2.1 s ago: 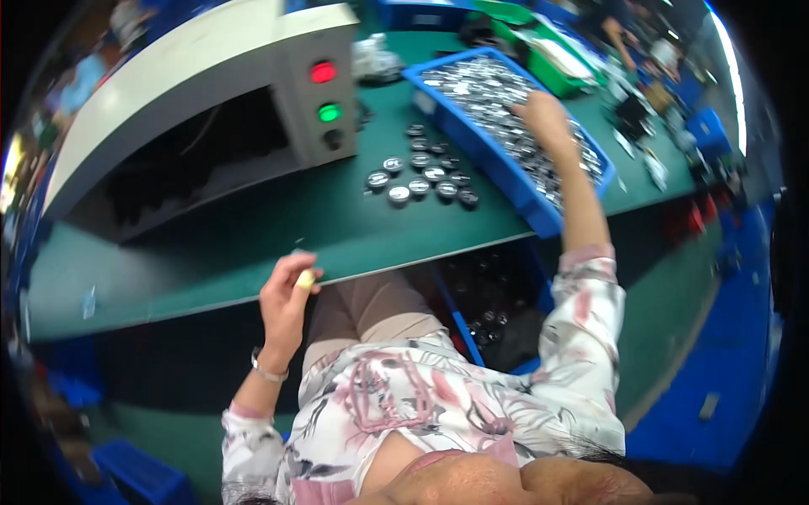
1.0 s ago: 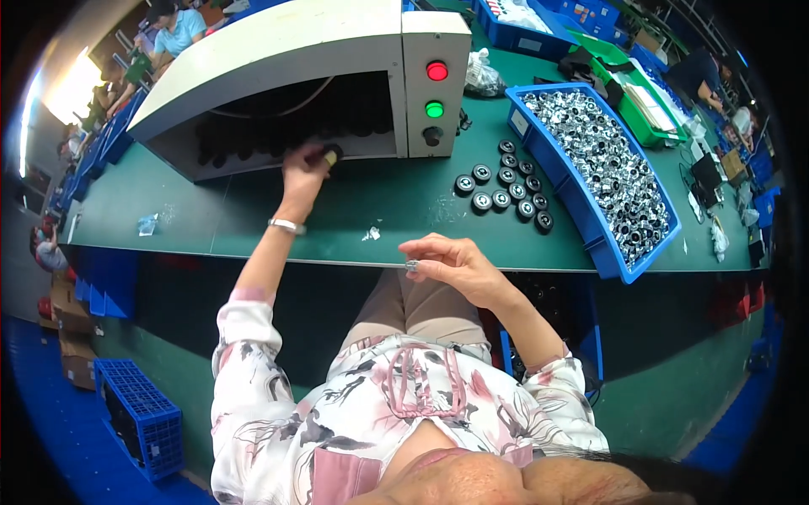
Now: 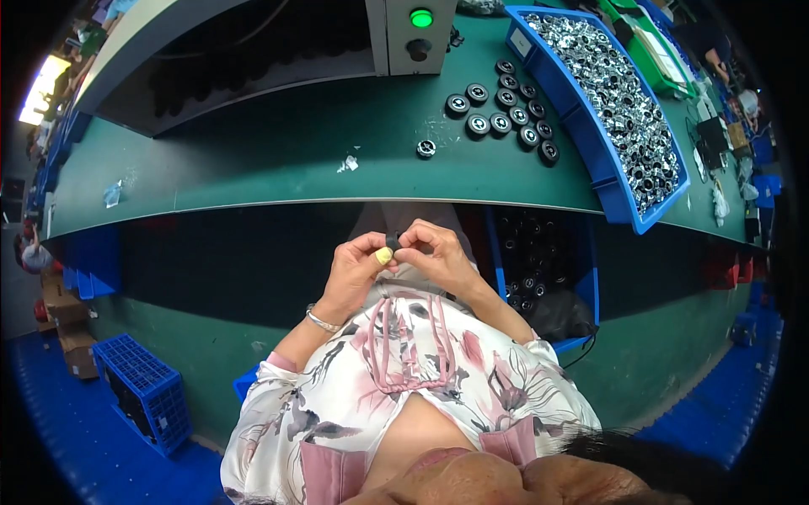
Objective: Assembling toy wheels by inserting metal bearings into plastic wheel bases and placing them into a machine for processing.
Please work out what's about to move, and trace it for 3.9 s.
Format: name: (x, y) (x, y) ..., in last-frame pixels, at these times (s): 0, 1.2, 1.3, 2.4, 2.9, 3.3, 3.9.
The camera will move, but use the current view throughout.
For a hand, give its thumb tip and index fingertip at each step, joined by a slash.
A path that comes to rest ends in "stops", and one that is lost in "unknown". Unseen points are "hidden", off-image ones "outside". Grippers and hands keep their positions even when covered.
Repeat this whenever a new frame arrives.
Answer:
left hand: (389, 250)/(393, 246) (387, 245)/(380, 230) (386, 243)/(388, 237) (387, 245)/(388, 234) (380, 241)/(383, 225) (388, 248)/(394, 234) (386, 239)/(395, 235)
right hand: (400, 254)/(406, 250) (402, 257)/(400, 248) (400, 252)/(397, 240) (399, 250)/(400, 250) (393, 251)/(396, 243) (396, 261)/(402, 253) (429, 157)/(426, 141)

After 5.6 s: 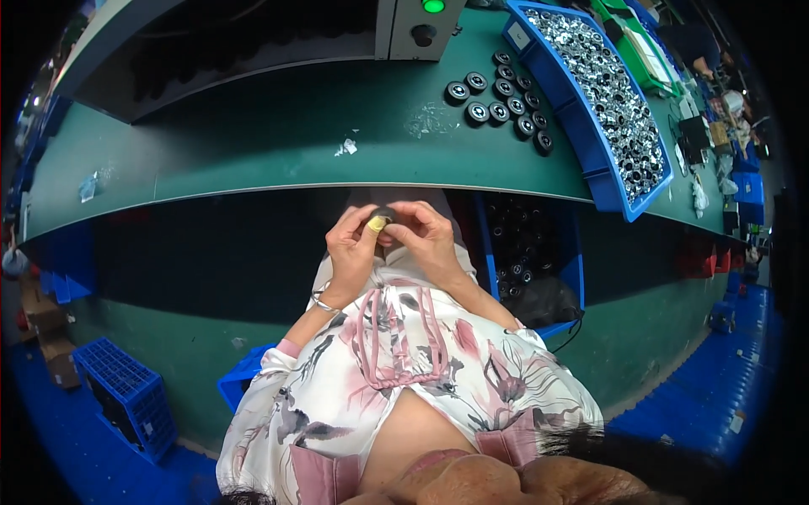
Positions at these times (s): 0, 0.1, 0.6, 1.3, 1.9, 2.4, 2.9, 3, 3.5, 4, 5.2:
black toy wheel: (383, 217) (381, 215) (383, 217) (373, 216) (384, 222) (383, 217) (379, 222) (377, 225) (378, 227) (386, 226) (443, 213)
shiny metal bearing: (386, 222) (384, 218) hidden hidden (381, 222) (381, 218) (378, 224) (378, 224) (381, 225) (384, 226) (439, 209)
left hand: (380, 219)/(383, 209) (380, 218)/(381, 209) (387, 222)/(386, 217) (375, 217)/(374, 215) (380, 223)/(384, 213) (376, 220)/(378, 216) (379, 227)/(378, 216) (381, 228)/(381, 215) (376, 227)/(383, 217) (377, 224)/(387, 217) (435, 235)/(441, 196)
right hand: (390, 228)/(391, 211) (388, 226)/(391, 207) (388, 229)/(390, 214) (390, 219)/(389, 209) (401, 213)/(389, 219) (390, 223)/(384, 215) (390, 228)/(383, 206) (389, 232)/(382, 209) (392, 236)/(382, 215) (403, 220)/(391, 218) (457, 223)/(439, 193)

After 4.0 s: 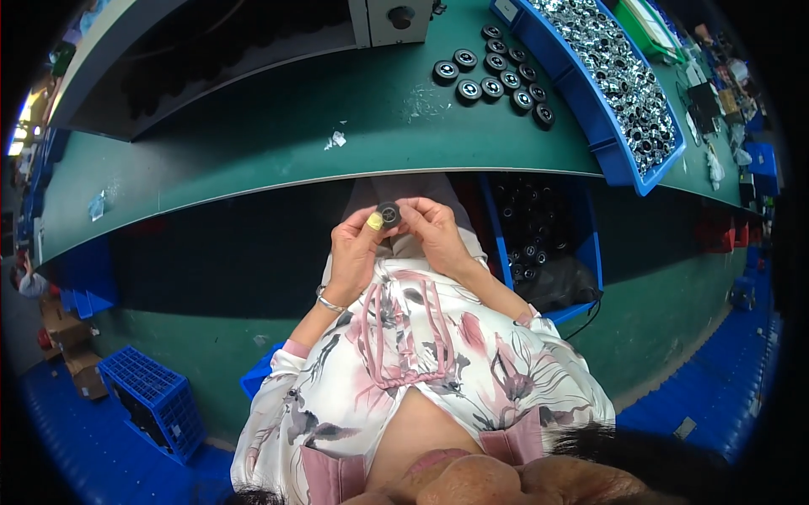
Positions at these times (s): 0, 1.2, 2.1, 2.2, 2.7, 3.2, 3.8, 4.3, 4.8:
black toy wheel: (388, 215) (441, 199) (426, 193) (423, 192) (426, 161) (445, 159) (449, 157) (449, 154) (425, 137)
shiny metal bearing: (389, 215) (438, 198) (426, 193) (423, 192) (429, 160) (453, 158) (454, 159) (454, 154) (430, 136)
left hand: (378, 214)/(388, 206) (435, 222)/(436, 181) (418, 208)/(418, 177) (420, 205)/(416, 175) (429, 181)/(422, 147) (416, 157)/(430, 158) (424, 161)/(437, 159) (435, 162)/(443, 161) (408, 157)/(410, 143)
right hand: (405, 207)/(394, 206) (455, 208)/(437, 178) (439, 173)/(434, 195) (435, 173)/(432, 194) (449, 160)/(440, 161) (437, 180)/(448, 140) (449, 169)/(451, 145) (446, 164)/(441, 145) (429, 159)/(432, 122)

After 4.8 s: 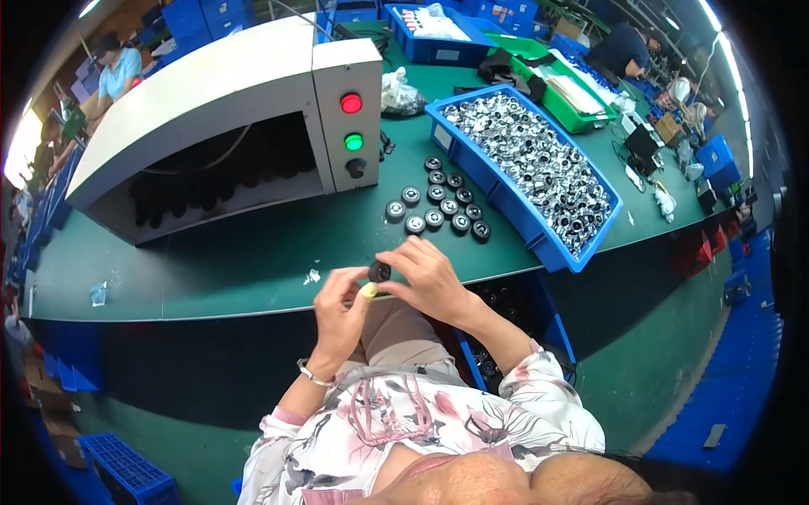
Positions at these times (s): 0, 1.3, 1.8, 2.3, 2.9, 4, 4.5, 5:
black toy wheel: (379, 271) (408, 194) stops
shiny metal bearing: (382, 271) hidden (408, 192) stops
black toy wheel: hidden hidden hidden hidden hidden (335, 308) (365, 343) (357, 337)
left hand: (370, 288)/(370, 277) (276, 192)/(278, 184) outside/(227, 469) unknown
right hand: (386, 288)/(385, 258) (396, 227)/(394, 201) (668, 264)/(653, 260) outside (287, 155)/(284, 145) (352, 318)/(349, 307) (374, 349)/(377, 346) (367, 347)/(365, 337)

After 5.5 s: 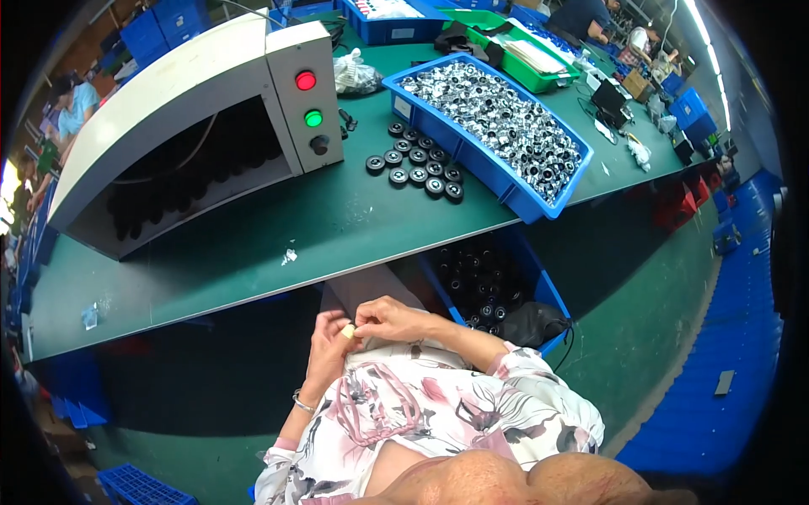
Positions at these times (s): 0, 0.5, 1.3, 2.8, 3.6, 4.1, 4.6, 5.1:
black toy wheel: (353, 327) (350, 308) (349, 309) (352, 317) (354, 322) (352, 319) (346, 319) (361, 315)
left hand: (350, 324)/(351, 321) (344, 311)/(344, 309) (346, 312)/(357, 312) (350, 317)/(339, 301) (350, 323)/(351, 327) (348, 322)/(349, 320) (342, 319)/(342, 315) (359, 325)/(347, 301)
right hand: (357, 331)/(363, 326) (356, 311)/(355, 314) (358, 317)/(360, 311) (364, 324)/(361, 318) (359, 327)/(365, 325) (360, 323)/(358, 315) (358, 327)/(351, 308) (363, 310)/(359, 294)

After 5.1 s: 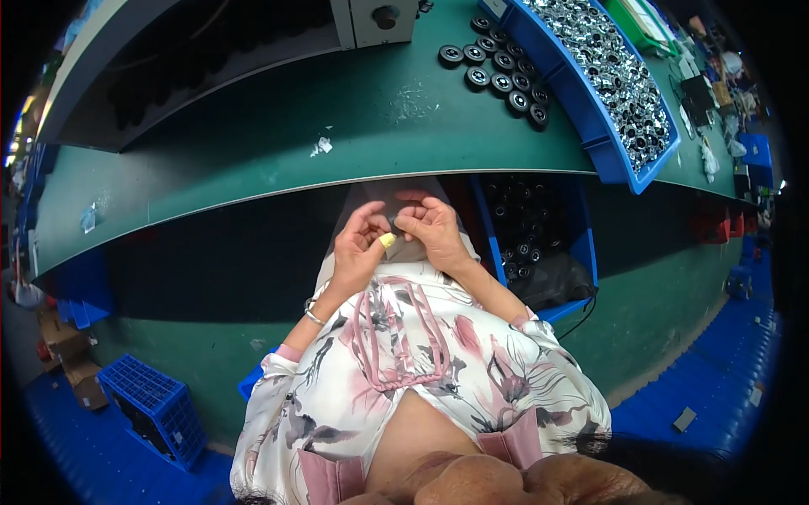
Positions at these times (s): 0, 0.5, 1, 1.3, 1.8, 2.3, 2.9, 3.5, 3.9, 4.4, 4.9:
black toy wheel: (394, 225) (386, 221) (382, 227) (385, 226) (385, 230) (391, 233) (401, 248) (415, 206) (410, 208) (400, 213) (393, 208)
shiny metal bearing: hidden hidden hidden hidden hidden hidden (614, 81) (424, 209) (415, 213) (405, 217) (397, 212)
left hand: (391, 235)/(382, 205) (384, 230)/(378, 208) (377, 230)/(378, 210) (385, 228)/(380, 207) (382, 230)/(383, 214) (391, 233)/(396, 220) (402, 253)/(401, 255) (407, 202)/(421, 206) (404, 207)/(413, 206) (398, 217)/(399, 208) (392, 210)/(392, 199)
right hand: (399, 219)/(397, 199) (392, 229)/(387, 206) (390, 238)/(385, 207) (396, 231)/(394, 212) (392, 238)/(391, 235) (396, 235)/(395, 240) (619, 84)/(615, 70) (435, 221)/(436, 205) (422, 220)/(419, 203) (412, 225)/(409, 200) (398, 219)/(404, 205)

